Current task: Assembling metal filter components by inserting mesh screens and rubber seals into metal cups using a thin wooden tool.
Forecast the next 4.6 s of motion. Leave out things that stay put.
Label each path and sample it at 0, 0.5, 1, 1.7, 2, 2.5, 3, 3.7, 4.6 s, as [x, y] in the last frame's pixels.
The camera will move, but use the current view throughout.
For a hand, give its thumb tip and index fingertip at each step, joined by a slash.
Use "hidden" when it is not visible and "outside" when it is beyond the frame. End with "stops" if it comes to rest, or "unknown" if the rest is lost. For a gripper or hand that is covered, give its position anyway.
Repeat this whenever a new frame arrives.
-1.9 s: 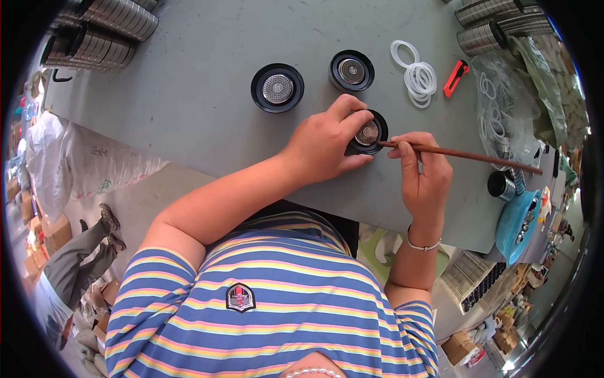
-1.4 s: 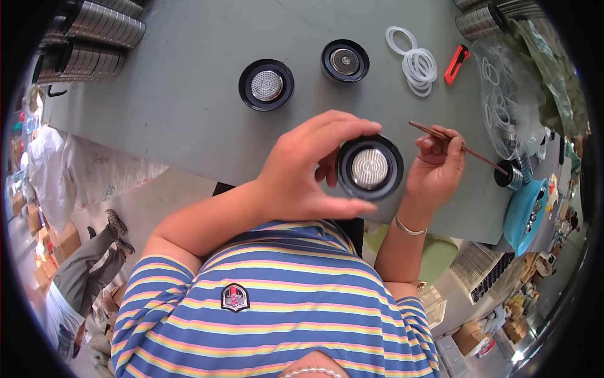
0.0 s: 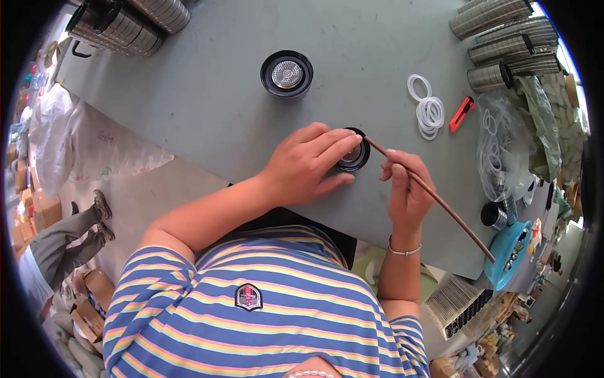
thin wooden stick: [430, 193] [438, 181] [428, 173] [432, 124] [426, 120] [456, 164] [447, 148] [343, 82] [311, 77]
black-rimmed metal filter cup: [287, 74] [287, 74] [287, 74] [287, 74] [287, 74] [287, 74] [283, 72] [278, 71] [211, 45]
black-rimmed metal filter cup: [350, 149] [354, 148] [353, 147] [353, 151] [350, 152] [333, 131] [284, 67] [265, 83] [193, 53]
black-rimmed metal filter cup: hidden hidden hidden hidden hidden hidden hidden [299, 54] [257, 24]
left hand: [344, 176]/[358, 140] [345, 173]/[356, 143] [350, 172]/[353, 121] [350, 176]/[356, 127] [350, 176]/[356, 128] [338, 156]/[330, 101] [300, 95]/[268, 36] [281, 109]/[258, 55] [218, 62]/[202, 34]
right hand: [394, 162]/[390, 151] [387, 161]/[383, 162] [363, 155]/[358, 155] [391, 119]/[381, 124] [364, 130]/[362, 135] [448, 151]/[433, 149] [433, 140]/[418, 141] [307, 80]/[319, 60] [283, 34]/[289, 30]

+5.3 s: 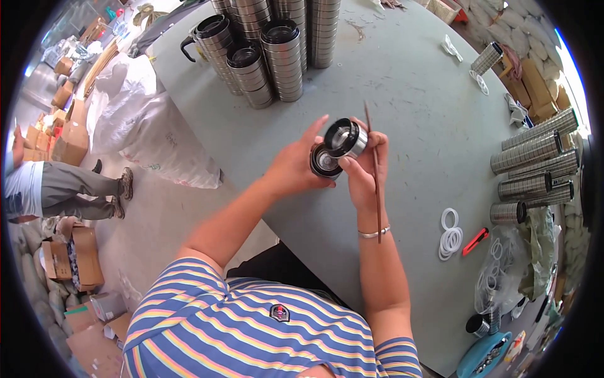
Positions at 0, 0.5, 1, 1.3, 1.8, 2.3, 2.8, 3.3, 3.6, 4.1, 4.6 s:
thin wooden stick: [376, 172] [357, 180] [365, 186] [375, 193] [336, 183] [382, 194] [366, 171] [421, 304] [426, 322] [420, 305] [401, 327]
black-rimmed metal filter cup: [345, 139] [328, 154] [331, 159] [331, 159] [331, 159] [331, 159] hidden hidden hidden hidden hidden
short stack of metal cups: [245, 64] [245, 64] [247, 66] [267, 109] [304, 155] [353, 160] [336, 148] [334, 155] stops
small stack of metal cups: [259, 96] [259, 96] [256, 94] [269, 144] [290, 184] [294, 176] stops
black-rimmed metal filter cup: hidden hidden hidden hidden hidden [291, 152] [249, 138] [346, 233] [353, 262] [347, 276] [345, 268]
left hand: [330, 186]/[327, 118] [328, 178]/[321, 131] [275, 96]/[243, 87] [288, 150]/[269, 134] [310, 193]/[289, 159] [297, 171]/[285, 134] [205, 127]/[269, 129] [296, 194]/[369, 224] [327, 220]/[382, 260] [350, 241]/[371, 270] [340, 215]/[364, 270]
right hand: [340, 161]/[367, 140] [324, 174]/[351, 156] [342, 171]/[358, 151] [352, 163]/[366, 150] [293, 180]/[334, 147] [340, 181]/[383, 152] [336, 167]/[367, 141] [424, 340]/[419, 305] [412, 323]/[413, 289] [364, 293]/[368, 286] [360, 322]/[376, 303]

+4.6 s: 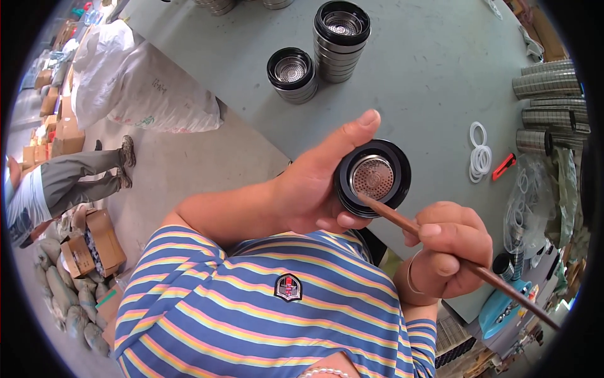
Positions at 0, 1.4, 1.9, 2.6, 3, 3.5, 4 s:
thin wooden stick: [462, 259] [446, 262] [454, 256] [440, 236] [469, 238] [463, 217] [460, 206]
black-rimmed metal filter cup: [372, 178] [384, 190] [388, 192] [389, 192] [390, 191] [365, 152] [270, 55]
left hand: [356, 105]/[396, 180] [381, 206]/[393, 181] [386, 208]/[392, 176] [384, 211]/[404, 166] [385, 212]/[406, 157] [364, 174]/[364, 119] [296, 76]/[260, 27]
right hand: [404, 254]/[424, 223] [421, 221]/[426, 216] [412, 207]/[417, 206] [396, 193]/[402, 189] [422, 197]/[422, 200] [462, 207]/[450, 204] [454, 196]/[440, 195]

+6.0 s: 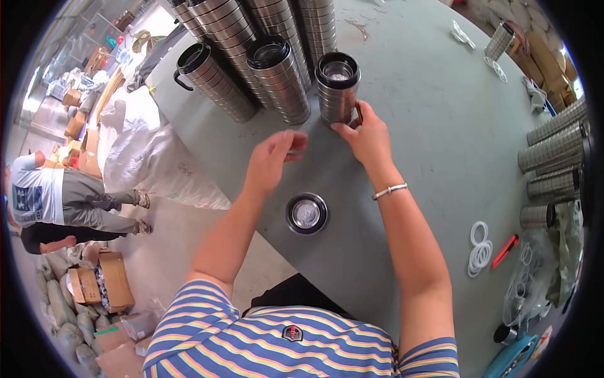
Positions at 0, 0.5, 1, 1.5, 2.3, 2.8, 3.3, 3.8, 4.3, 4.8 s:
thin wooden stick: [359, 112] [362, 75] [411, 141] [468, 205] [509, 274] [499, 283] stops
short stack of metal cups: [337, 85] [331, 65] stops
small stack of metal cups: [307, 215] [307, 215] [276, 157] [263, 118] stops
black-rimmed metal filter cup: [307, 212] [307, 212] [274, 149] [242, 106] hidden hidden hidden hidden hidden hidden
tall stack of metal cups: [553, 144] [553, 144] [553, 144] [553, 144] [553, 144] [546, 153] [482, 183] [444, 352] [377, 264] [378, 260]
blue basin of mesh filters: [512, 359] [512, 359] [512, 359] [512, 359] [512, 359] [512, 359] [512, 359] [512, 359] [512, 364] [499, 355]
black-rimmed metal filter cup: hidden hidden hidden hidden hidden hidden [454, 94] [404, 275] [328, 200] [332, 202]
left hand: [291, 131]/[306, 135] [283, 256]/[307, 184] [297, 177]/[273, 147] [272, 150]/[258, 133] [515, 159]/[511, 111] [507, 170]/[509, 153] [428, 217]/[434, 186] [357, 296]/[376, 260] [352, 282]/[367, 254] [357, 267]/[368, 253]
right hand: [336, 126]/[356, 104] [343, 100]/[356, 90] [394, 171]/[390, 169] outside [484, 303]/[499, 293] [483, 295]/[498, 290] [460, 280]/[522, 251] outside [517, 347]/[523, 354] [476, 362]/[481, 363]

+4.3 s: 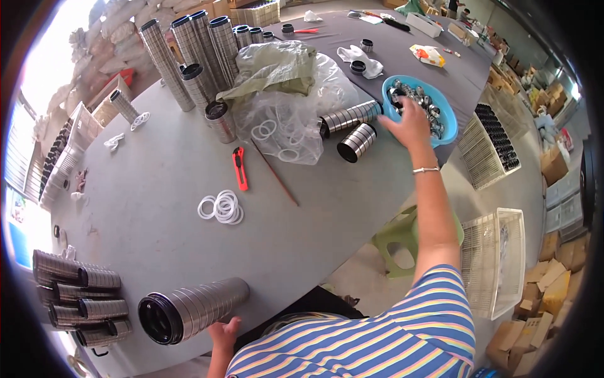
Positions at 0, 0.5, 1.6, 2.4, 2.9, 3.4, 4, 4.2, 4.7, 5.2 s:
tall stack of metal cups: [193, 309] [193, 307] [192, 300] [188, 297] [192, 296] [187, 292] [185, 290] [189, 290] [189, 299] [186, 309]
blue basin of mesh filters: [419, 110] [398, 137] [383, 156] stops
black-rimmed metal filter cup: [160, 318] [159, 317] [297, 310] [153, 307] [166, 308] [163, 305] [165, 302] [169, 303] [164, 308] [162, 313]
round metal mesh filter: hidden hidden hidden hidden hidden [288, 222] [309, 222] [292, 225] [216, 236] [219, 238]
left hand: [241, 318]/[220, 301] [218, 314]/[218, 300] [317, 330]/[284, 278] [191, 323]/[132, 279] [207, 340]/[137, 270] [204, 332]/[133, 266] [211, 333]/[130, 268] [217, 323]/[137, 270] [213, 319]/[144, 269] [215, 325]/[140, 276]
right hand: [385, 116]/[401, 99] [389, 177]/[392, 169] [314, 298]/[293, 283] [387, 159]/[386, 141] [391, 154]/[390, 145] [275, 244]/[268, 230] [302, 247]/[300, 229] [303, 265]/[303, 261] [177, 318]/[173, 308] [199, 350]/[187, 300]

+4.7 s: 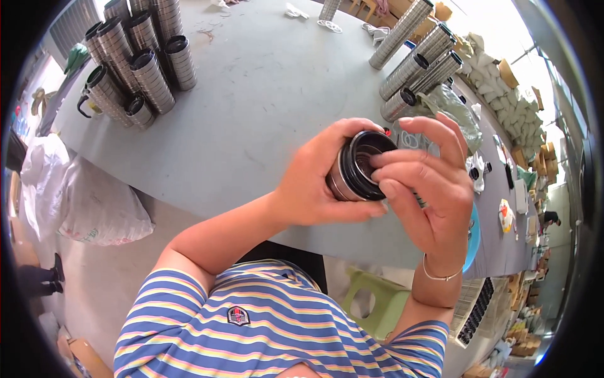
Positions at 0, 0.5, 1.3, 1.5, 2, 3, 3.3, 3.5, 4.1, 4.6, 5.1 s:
tall stack of metal cups: [347, 178] [346, 182] [338, 179] [338, 179] [334, 185] [331, 183] [343, 198] [327, 187] [327, 187] [329, 194] [321, 178]
black-rimmed metal filter cup: [368, 165] [366, 167] [262, 124] [263, 124] [263, 124] [263, 124] [263, 124] [263, 124] [263, 124] [263, 124] hidden
black-rimmed metal filter cup: hidden hidden [363, 172] [363, 172] [364, 173] [229, 150] [229, 150] [229, 150] [229, 150] [229, 150] hidden
black-rimmed metal filter cup: hidden hidden hidden hidden hidden [356, 173] [364, 180] [335, 162] [198, 168] [205, 154] hidden
black-rimmed metal filter cup: hidden hidden hidden hidden hidden hidden hidden hidden [359, 182] [368, 187] [281, 118]
round metal mesh filter: [372, 163] [371, 166] [287, 132] [263, 123] [263, 123] [263, 123] [263, 123] [263, 123] [263, 123] [263, 123] hidden
round metal mesh filter: hidden hidden hidden [395, 166] [374, 176] [229, 150] [229, 150] [229, 150] [229, 150] [229, 150] hidden
round metal mesh filter: hidden hidden hidden hidden hidden [352, 162] [350, 171] [325, 157] [198, 169] [205, 155] hidden
round metal mesh filter: hidden hidden hidden hidden hidden hidden hidden hidden hidden [352, 179] [285, 124]
left hand: [379, 212]/[370, 124] [377, 218]/[375, 126] [280, 131]/[271, 106] [349, 202]/[356, 113] [364, 218]/[374, 138] [350, 222]/[350, 134] [354, 214]/[364, 142] [349, 203]/[343, 126] [214, 174]/[191, 157] [347, 225]/[347, 147] [300, 173]/[268, 77]
right hand: [377, 184]/[388, 176] [346, 223]/[381, 181] [380, 202]/[386, 198] [396, 186]/[402, 183] [346, 225]/[374, 186] [371, 191]/[377, 185] [335, 228]/[367, 186] [334, 229]/[352, 173] [368, 200]/[370, 194] [349, 199]/[357, 189] [427, 178]/[426, 172]

